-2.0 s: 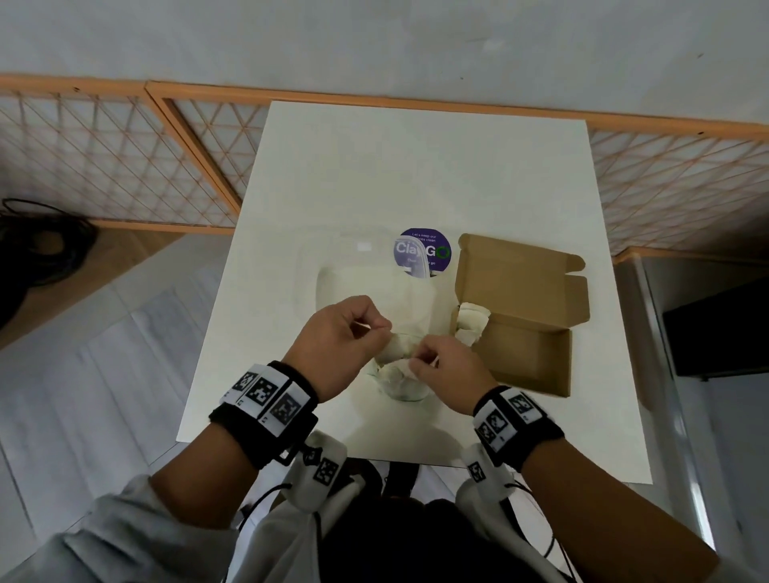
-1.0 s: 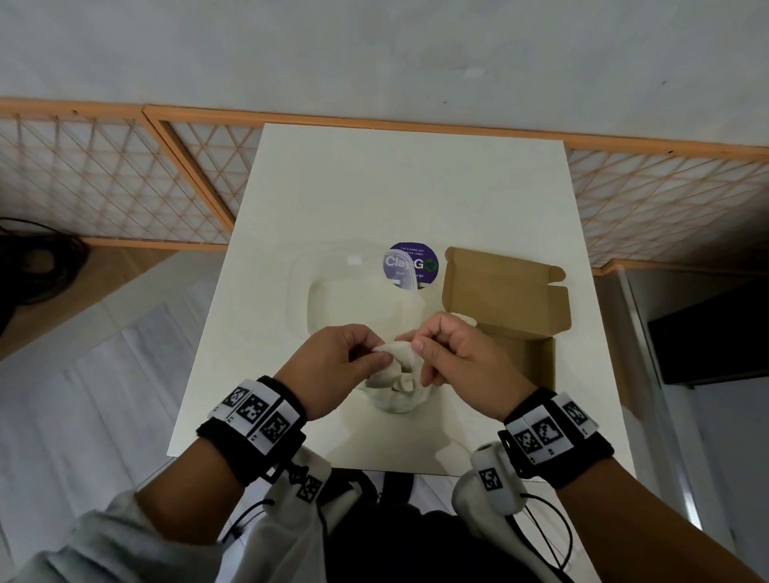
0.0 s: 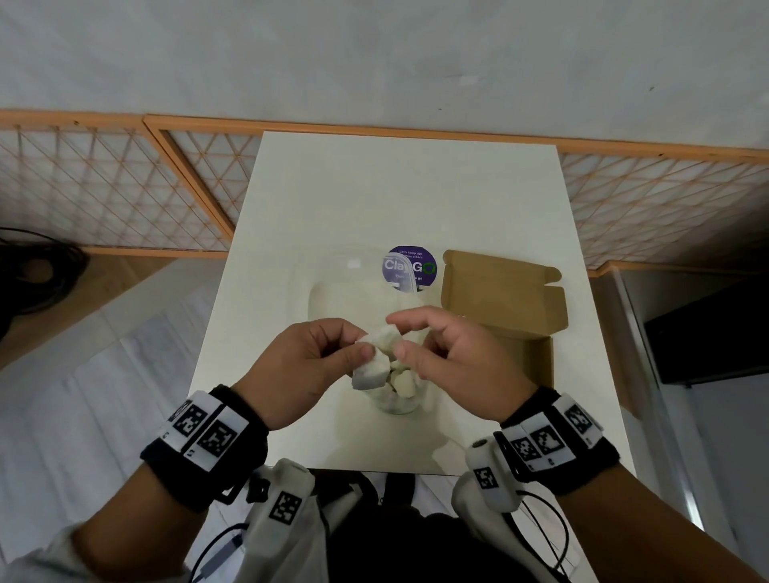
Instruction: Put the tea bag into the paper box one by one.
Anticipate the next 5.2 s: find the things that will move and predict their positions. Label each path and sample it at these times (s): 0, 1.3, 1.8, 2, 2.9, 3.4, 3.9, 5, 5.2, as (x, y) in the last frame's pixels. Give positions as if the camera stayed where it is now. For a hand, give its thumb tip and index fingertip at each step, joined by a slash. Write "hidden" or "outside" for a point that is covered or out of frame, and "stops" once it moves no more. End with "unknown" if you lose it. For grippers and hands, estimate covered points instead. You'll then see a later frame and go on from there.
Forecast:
white tea bag: (376, 358) (446, 348) (452, 343) (461, 334) (456, 340) stops
left hand: (364, 349)/(369, 357) (408, 356)/(404, 355) (386, 388)/(381, 383) (384, 389)/(380, 383) (386, 397)/(379, 394) (390, 397)/(383, 394) (391, 395)/(385, 391) (401, 359)/(405, 367) (386, 348)/(395, 357)
right hand: (402, 344)/(393, 326) (453, 351)/(454, 354) (456, 348)/(463, 354) (469, 336)/(470, 338) (455, 347)/(465, 344) (438, 434)/(436, 419) (440, 415)/(440, 413) (425, 361)/(407, 381) (416, 365)/(413, 380)

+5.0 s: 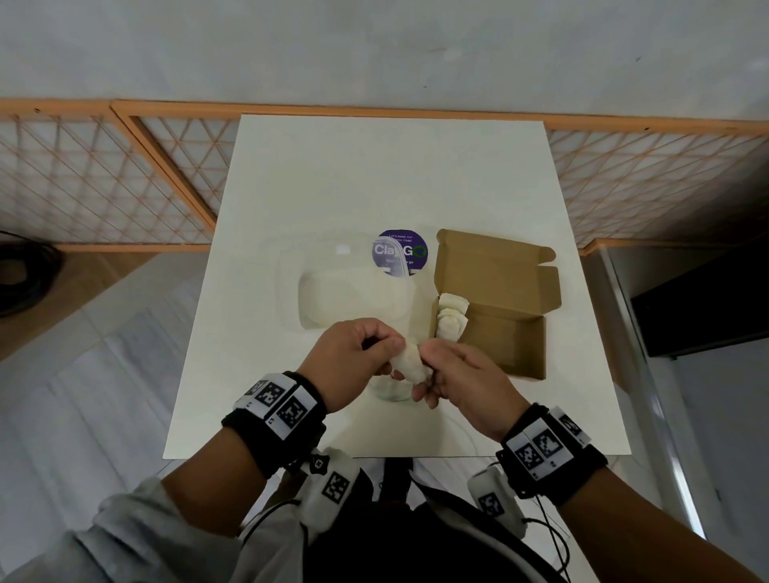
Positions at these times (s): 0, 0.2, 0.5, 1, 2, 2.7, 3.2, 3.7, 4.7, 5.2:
white tea bag: (410, 362) (399, 355) (406, 335) (405, 327) (370, 356) (409, 355) (403, 365) (393, 332) (350, 349) (352, 349)
left hand: (397, 343)/(401, 351) (381, 333)/(390, 341) (377, 310)/(379, 301) (378, 301)/(380, 306) (360, 342)/(370, 344) (406, 339)/(409, 341) (400, 351)/(403, 341) (383, 315)/(388, 322) (332, 317)/(343, 327) (336, 322)/(346, 328)
right hand: (421, 344)/(403, 365) (412, 348)/(410, 364) (421, 325)/(414, 344) (420, 326)/(413, 342) (404, 346)/(402, 352) (423, 333)/(418, 338) (423, 303)/(421, 314) (405, 311)/(403, 329) (382, 372)/(389, 376) (422, 345)/(425, 348)

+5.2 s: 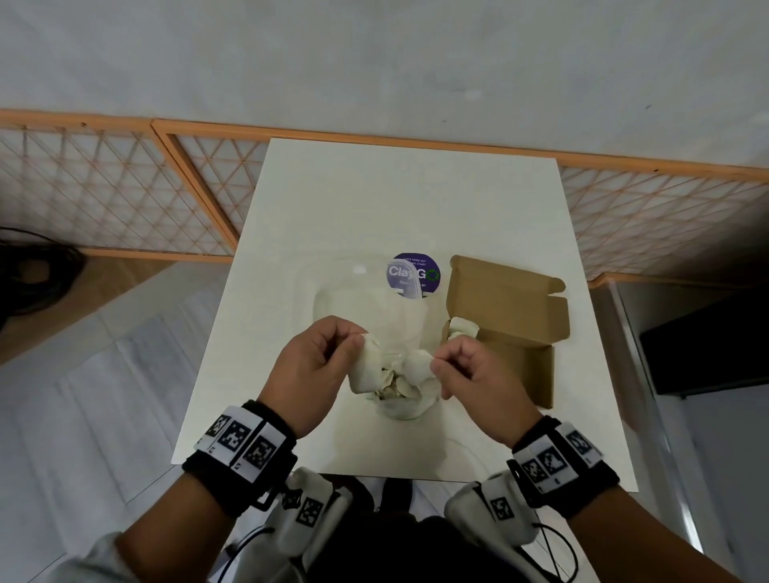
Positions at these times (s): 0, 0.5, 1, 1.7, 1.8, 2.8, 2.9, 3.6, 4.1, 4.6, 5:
white tea bag: (368, 365) (403, 382) (384, 365) (391, 360) (391, 363) (436, 334) (435, 331) (449, 322) (469, 315) (547, 311) (517, 349)
left hand: (354, 338)/(364, 345) (400, 349)/(411, 354) (373, 334)/(384, 336) (377, 335)/(388, 337) (379, 339)/(390, 342) (417, 314)/(428, 315) (418, 310)/(428, 295) (430, 290)/(437, 294) (445, 290)/(452, 293) (469, 302)/(475, 292) (394, 345)/(399, 348)
right hand: (434, 365)/(437, 369) (439, 350)/(443, 353) (424, 357)/(423, 339) (429, 361)/(417, 344) (445, 335)/(426, 312) (450, 317)/(441, 326) (459, 312)/(445, 320) (450, 312)/(444, 337) (469, 311)/(461, 295) (523, 319)/(516, 315) (507, 355)/(513, 369)

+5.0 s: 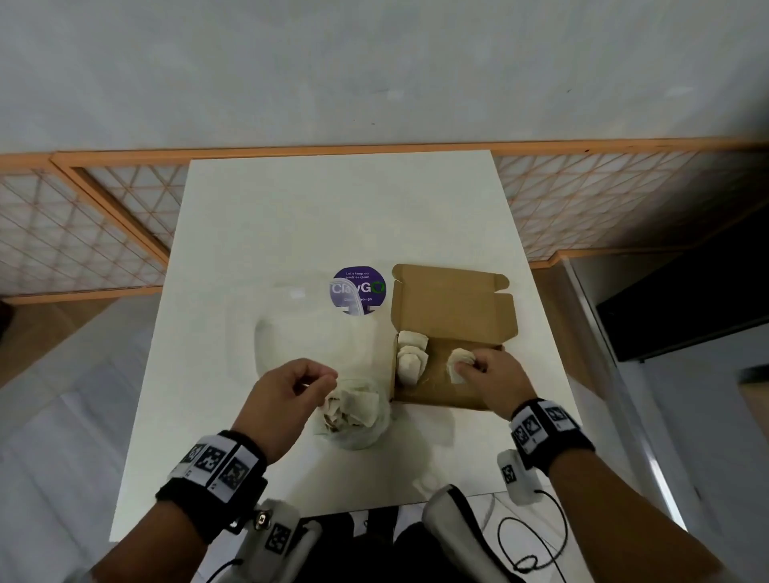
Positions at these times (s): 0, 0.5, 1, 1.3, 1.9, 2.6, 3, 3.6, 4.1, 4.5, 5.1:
brown cardboard box: (451, 338) (451, 338) (451, 338) (443, 351) stops
white tea bag: (459, 364) (435, 348) (433, 361) stops
white tea bag: hidden hidden hidden hidden (370, 391) (352, 349) (367, 350) (320, 364) (272, 395) (281, 389) (287, 397)
left hand: (329, 381)/(335, 383) (306, 396)/(311, 399) (317, 406)/(320, 411) (343, 409)/(344, 399) (358, 387)/(358, 390) (367, 365)/(362, 364) (342, 338)/(348, 353) (306, 354)/(309, 368) (267, 377)/(269, 389) (273, 371)/(275, 387) (275, 378)/(274, 396)
right hand: (456, 365)/(464, 379) (438, 346)/(451, 346) (429, 415)/(415, 398) (440, 425)/(426, 417) (408, 409)/(406, 399) (372, 348)/(364, 334) (382, 360)/(370, 352) (354, 372)/(351, 370) (358, 392)/(360, 382) (364, 388)/(364, 388) (355, 372)/(357, 373)

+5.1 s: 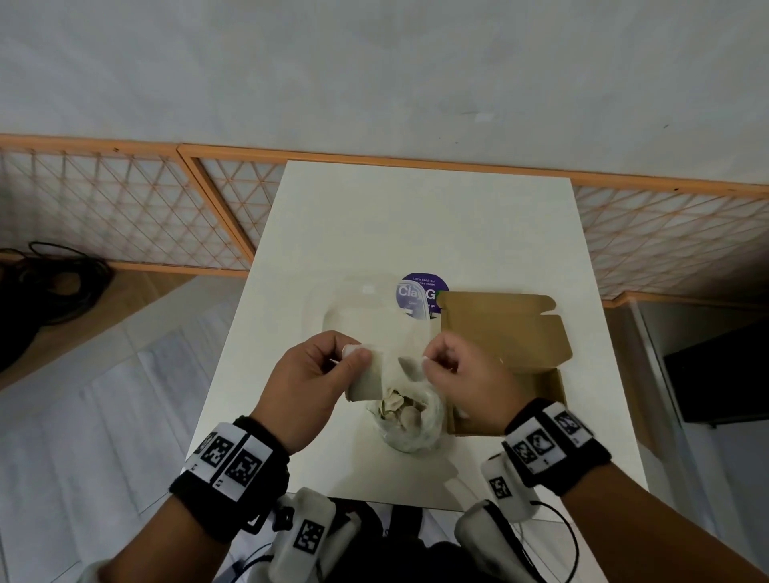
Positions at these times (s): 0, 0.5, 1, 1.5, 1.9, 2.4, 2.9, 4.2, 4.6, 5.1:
white tea bag: (364, 374) (430, 379) (435, 357) (441, 347) (441, 371) (449, 373) (409, 338) (354, 383) (357, 391) (433, 422)
left hand: (360, 353)/(357, 368) (425, 378)/(425, 379) (425, 376)/(428, 381) (431, 363)/(431, 366) (436, 355)/(427, 350) (440, 372)/(436, 371) (409, 327)/(396, 333) (359, 364)/(361, 366) (361, 373)/(364, 376) (437, 410)/(433, 330)
right hand: (425, 364)/(426, 366) (438, 354)/(420, 318) (490, 288)/(465, 270) (460, 326)/(465, 342) (463, 341)/(464, 368) (459, 315)/(460, 337) (413, 337)/(403, 349) (422, 389)/(426, 388) (429, 388)/(424, 374) (463, 344)/(446, 321)

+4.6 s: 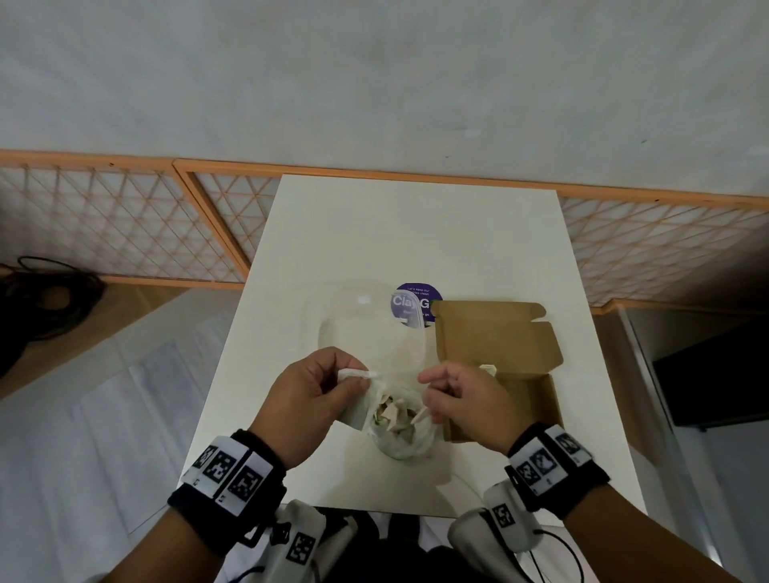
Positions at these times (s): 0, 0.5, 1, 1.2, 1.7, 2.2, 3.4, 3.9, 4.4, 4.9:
white tea bag: (356, 398) (431, 427) (449, 398) (441, 394) (444, 384) (437, 351) (509, 407) (481, 391) (486, 386) (486, 386)
left hand: (360, 380)/(363, 383) (434, 414)/(429, 337) (451, 379)/(448, 377) (442, 377)/(443, 377) (450, 360)/(432, 366) (440, 334)/(429, 328) (384, 385)/(379, 380) (390, 412)/(383, 410) (393, 413)/(401, 405) (414, 382)/(391, 403)
right hand: (425, 395)/(420, 381) (458, 349)/(442, 327) (536, 262)/(518, 226) (518, 246)/(514, 221) (448, 338)/(444, 336) (459, 312)/(452, 316) (507, 404)/(514, 419) (483, 388)/(482, 387) (474, 416)/(475, 409) (442, 413)/(443, 388)

